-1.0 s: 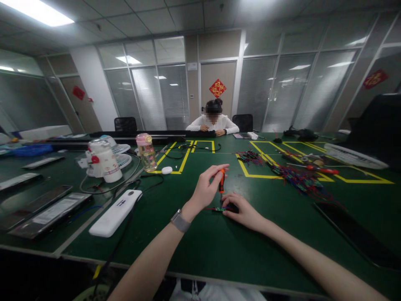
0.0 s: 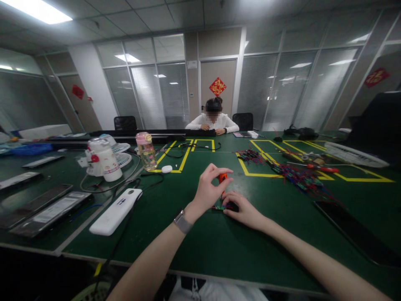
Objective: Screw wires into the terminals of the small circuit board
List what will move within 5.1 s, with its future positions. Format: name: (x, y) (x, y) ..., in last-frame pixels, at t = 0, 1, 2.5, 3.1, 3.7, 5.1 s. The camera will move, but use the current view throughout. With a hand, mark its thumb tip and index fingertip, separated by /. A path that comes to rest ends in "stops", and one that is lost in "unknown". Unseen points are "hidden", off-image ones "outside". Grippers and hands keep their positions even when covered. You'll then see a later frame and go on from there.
left hand: (231, 179)/(232, 173) (225, 174)/(234, 167) (222, 172)/(229, 163) (224, 173)/(233, 167) (224, 173)/(230, 166) (222, 172)/(228, 165)

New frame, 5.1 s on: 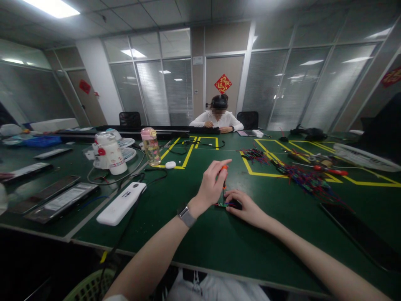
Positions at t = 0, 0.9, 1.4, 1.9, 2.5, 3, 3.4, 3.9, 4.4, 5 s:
left hand: (227, 170)/(233, 162) (235, 176)/(235, 168) (230, 171)/(236, 162) (227, 168)/(229, 163) (228, 168)/(233, 165) (228, 168)/(231, 165) (231, 171)/(237, 160) (230, 171)/(239, 164) (232, 173)/(238, 165) (226, 168)/(236, 167)

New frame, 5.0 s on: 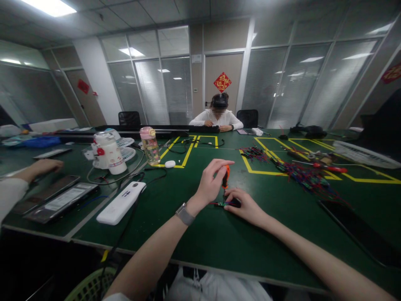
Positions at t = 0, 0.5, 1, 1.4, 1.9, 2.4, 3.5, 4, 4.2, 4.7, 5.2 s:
left hand: (225, 167)/(235, 165) (227, 167)/(235, 162) (225, 166)/(231, 162) (230, 170)/(231, 166) (229, 169)/(235, 163) (231, 171)/(234, 166) (234, 172)/(234, 166) (232, 171)/(233, 164) (225, 169)/(233, 158) (227, 170)/(236, 162) (228, 170)/(236, 161)

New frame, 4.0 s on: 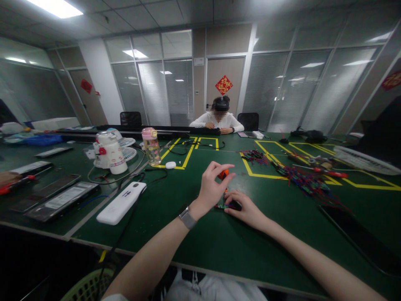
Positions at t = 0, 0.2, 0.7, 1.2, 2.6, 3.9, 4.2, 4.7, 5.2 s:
left hand: (234, 174)/(235, 167) (227, 171)/(234, 161) (228, 172)/(237, 165) (230, 173)/(238, 163) (226, 171)/(237, 166) (231, 174)/(235, 169) (229, 173)/(236, 167) (233, 174)/(233, 168) (234, 175)/(234, 169)

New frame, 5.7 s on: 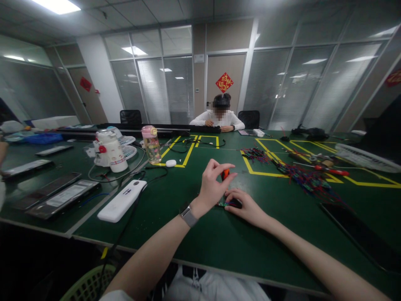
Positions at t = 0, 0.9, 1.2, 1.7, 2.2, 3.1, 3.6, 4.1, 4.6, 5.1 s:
left hand: (236, 173)/(234, 167) (224, 167)/(232, 159) (235, 173)/(233, 167) (236, 174)/(235, 167) (236, 175)/(235, 166) (226, 169)/(236, 163) (231, 170)/(233, 168) stops

